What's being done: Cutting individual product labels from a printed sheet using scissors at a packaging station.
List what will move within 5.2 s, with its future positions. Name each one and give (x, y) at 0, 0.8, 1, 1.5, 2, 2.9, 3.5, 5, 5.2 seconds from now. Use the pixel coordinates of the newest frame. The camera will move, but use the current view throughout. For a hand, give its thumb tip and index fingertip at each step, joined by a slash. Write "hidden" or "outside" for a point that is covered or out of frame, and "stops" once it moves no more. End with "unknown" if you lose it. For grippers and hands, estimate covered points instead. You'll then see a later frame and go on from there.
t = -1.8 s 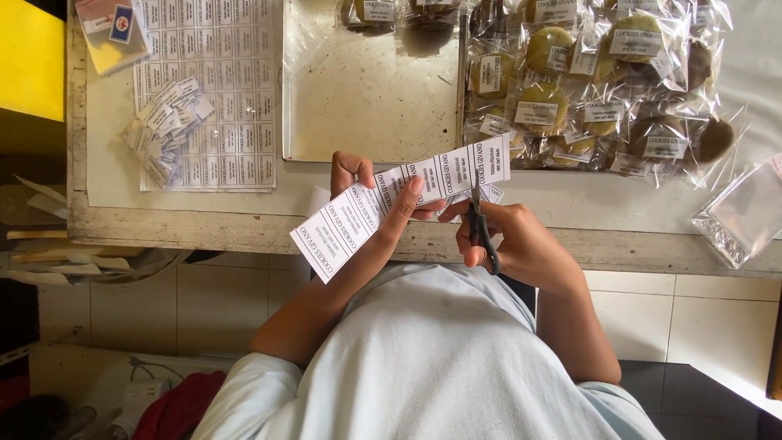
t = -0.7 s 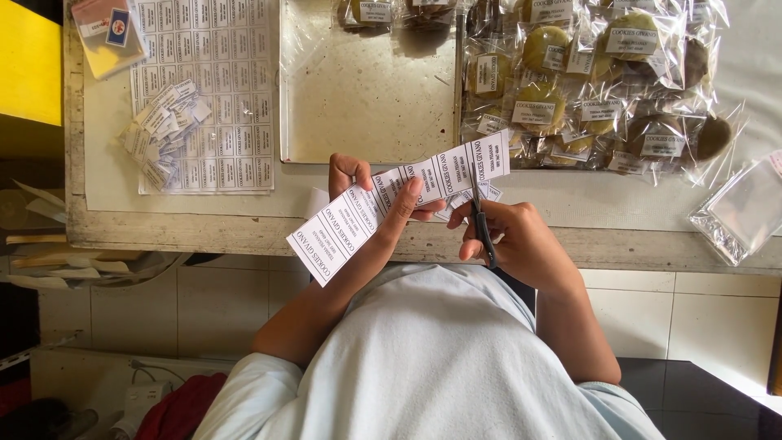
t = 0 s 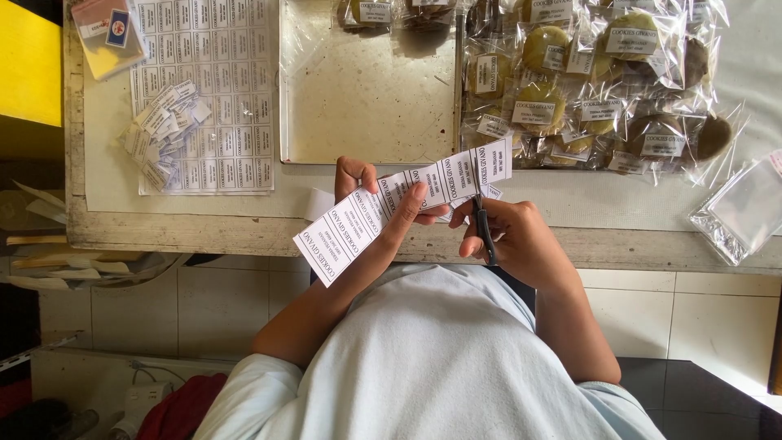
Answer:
black-handled scissors: (480, 214) (485, 212) (481, 216) (512, 196) (532, 195) (486, 234) (478, 233) stops
printed paper label strip: (400, 200) (408, 202) (406, 196) (409, 199) (423, 197) (420, 193) (421, 193) (422, 201) (423, 206)
left hand: (427, 186)/(389, 186) (430, 188)/(393, 183) (433, 187)/(406, 175) (435, 193)/(427, 177) (412, 182)/(401, 135) (433, 182)/(434, 164) (433, 187)/(437, 166) (438, 197)/(442, 170) (442, 199)/(446, 175)
right hand: (451, 250)/(458, 226) (454, 243)/(464, 231) (454, 240)/(461, 237) (462, 204)/(474, 199) (474, 200)/(487, 182) (464, 274)/(476, 248) (455, 274)/(459, 245) (462, 268)/(463, 234) (461, 268)/(460, 232)

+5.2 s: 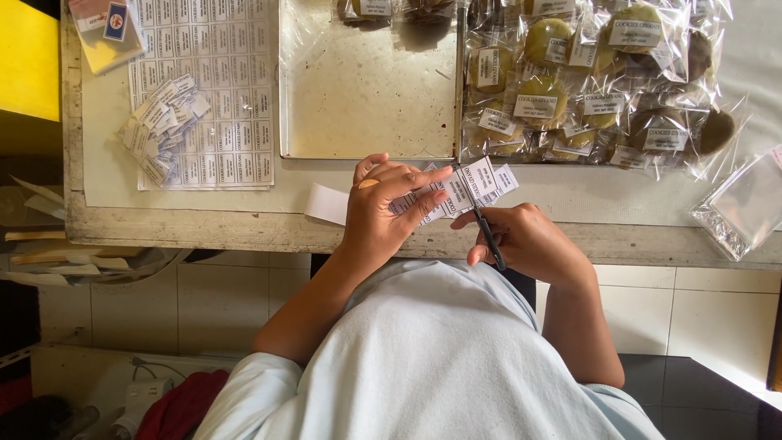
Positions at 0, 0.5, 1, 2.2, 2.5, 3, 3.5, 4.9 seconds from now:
printed paper label strip: (425, 200) (427, 206) (424, 204) (420, 181) (422, 182) stops
left hand: (445, 194)/(449, 169) (450, 198)/(455, 174) (454, 195)/(457, 174) (438, 174)/(440, 152) (440, 178)/(442, 159) (443, 182)/(453, 172) (440, 182)/(452, 163) (439, 190)/(452, 168)
right hand: (463, 263)/(462, 228) (459, 259)/(467, 235) (463, 248)/(471, 236) (447, 262)/(449, 219) (447, 259)/(444, 222) (449, 264)/(448, 226) stops

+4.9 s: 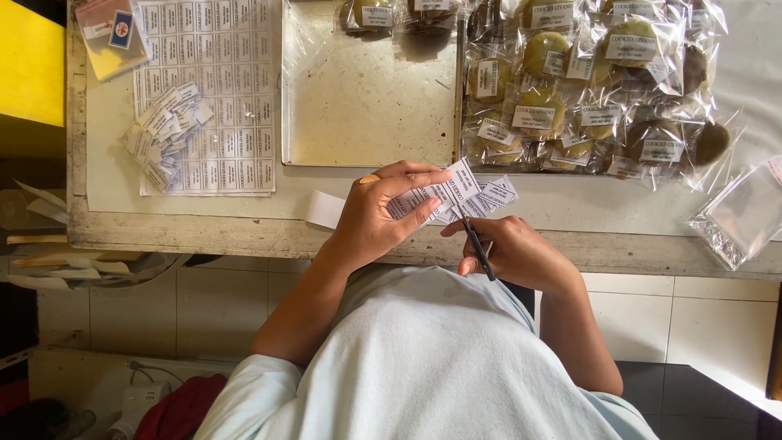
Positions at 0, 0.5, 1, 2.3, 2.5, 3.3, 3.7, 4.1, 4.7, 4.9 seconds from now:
right hand: (451, 273)/(450, 237) (450, 275)/(449, 235) (449, 276)/(449, 237) (454, 273)/(452, 235) (454, 273)/(452, 235) (459, 279)/(463, 254) (467, 284)/(459, 242) (464, 281)/(460, 243) (462, 278)/(467, 248) (462, 278)/(467, 250)

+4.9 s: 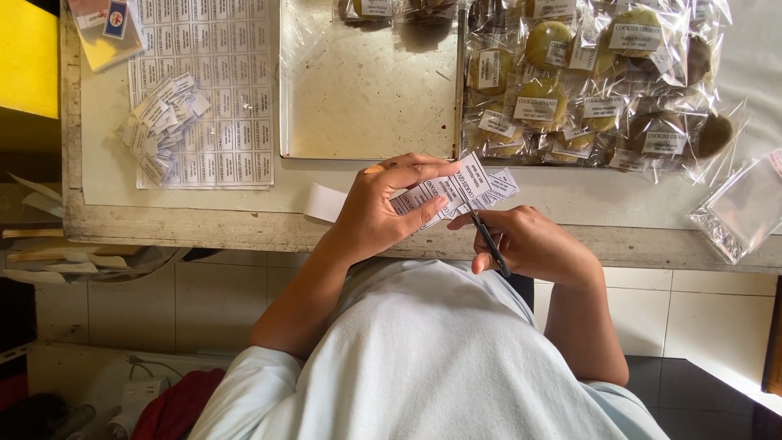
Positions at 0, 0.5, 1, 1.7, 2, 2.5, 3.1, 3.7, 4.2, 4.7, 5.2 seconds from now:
black-handled scissors: (483, 231) (485, 231) (485, 227) (486, 224) (485, 226) (485, 226) (487, 227) (492, 233) (527, 210) (520, 198) (519, 202)
printed paper label strip: (430, 194) (431, 201) (432, 202) (439, 206) (439, 212) (438, 213) (437, 214) (435, 212) (427, 220) (439, 213) (434, 219)
left hand: (446, 200)/(460, 168) (445, 203)/(452, 154) (446, 203)/(461, 165) (454, 209)/(470, 170) (455, 213)/(472, 174) (456, 215)/(473, 177) (457, 213)/(472, 178) (457, 212)/(472, 183) (453, 211)/(465, 168) (467, 219)/(472, 151) (466, 228)/(469, 151)
right hand: (463, 272)/(468, 244) (464, 269)/(477, 246) (469, 266)/(470, 235) (467, 263)/(471, 236) (467, 267)/(470, 232) (465, 265)/(471, 237) (466, 262)/(470, 237) (473, 268)/(481, 242) (496, 239)/(501, 209) (467, 207)/(478, 188) (459, 217)/(470, 200)

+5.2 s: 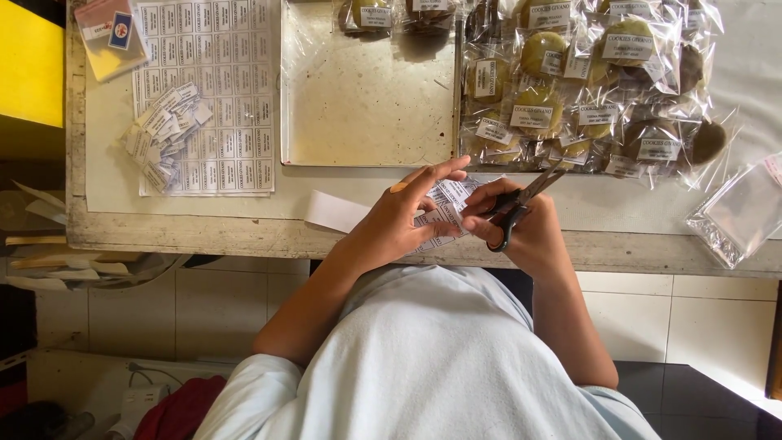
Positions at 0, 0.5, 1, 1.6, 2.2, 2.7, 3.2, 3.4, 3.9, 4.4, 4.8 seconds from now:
black-handled scissors: (517, 207) (514, 207) (559, 189) (494, 231) (483, 230) (484, 230) (485, 226) (483, 221) stops
printed paper label strip: (433, 224) (432, 232) (451, 194) (427, 172) (439, 184) (441, 186) (442, 187) (441, 187) (446, 190) (440, 194) (439, 195)
left hand: (464, 232)/(467, 157) (387, 199)/(343, 136) (419, 208)/(387, 127) (424, 174)/(419, 149) (437, 185)/(433, 158) (440, 188)/(437, 162) (440, 189)/(437, 164) (440, 189)/(436, 164) (446, 196)/(442, 169) stops
right hand: (458, 222)/(469, 205) (470, 212)/(478, 204) (493, 176)/(513, 175) (472, 270)/(465, 216) (459, 266)/(450, 224) (458, 268)/(450, 220) (461, 264)/(454, 220) (460, 262)/(456, 222) (459, 260)/(458, 224) (460, 254)/(470, 235) (456, 250)/(465, 243)

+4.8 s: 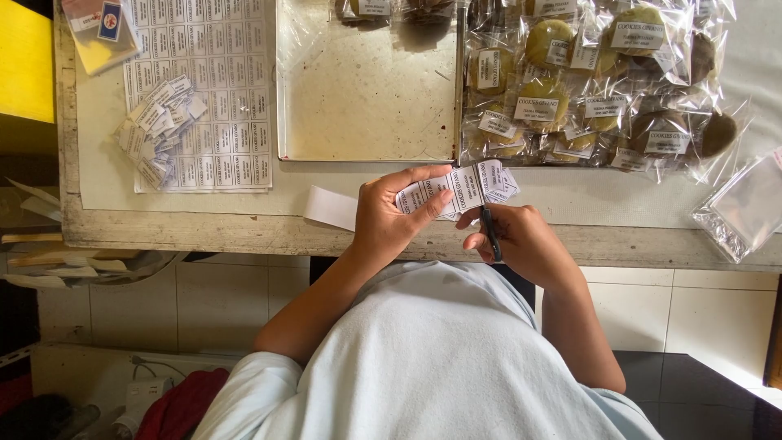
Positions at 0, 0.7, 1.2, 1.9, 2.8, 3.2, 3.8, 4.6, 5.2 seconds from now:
black-handled scissors: (486, 215) (525, 191) (488, 227) (480, 224) (480, 214) (482, 215) (482, 219) (530, 191) (471, 228)
printed paper label strip: (440, 192) (440, 191) (442, 164) (450, 173) (452, 174) (456, 184) (452, 196) (458, 194) (447, 161)
left hand: (450, 192)/(448, 167) (446, 191)/(448, 163) (430, 178)/(421, 147) (441, 185)/(433, 156) (443, 187)/(433, 158) (449, 195)/(441, 164) (447, 204)/(444, 176) (447, 201)/(448, 172) (439, 170)/(431, 141)
right hand: (457, 247)/(466, 240) (468, 196)/(478, 196) (455, 264)/(465, 233) (451, 263)/(453, 227) (456, 253)/(460, 229) (455, 254)/(460, 225) (453, 247)/(463, 240) (473, 197)/(483, 203) (442, 263)/(447, 228)

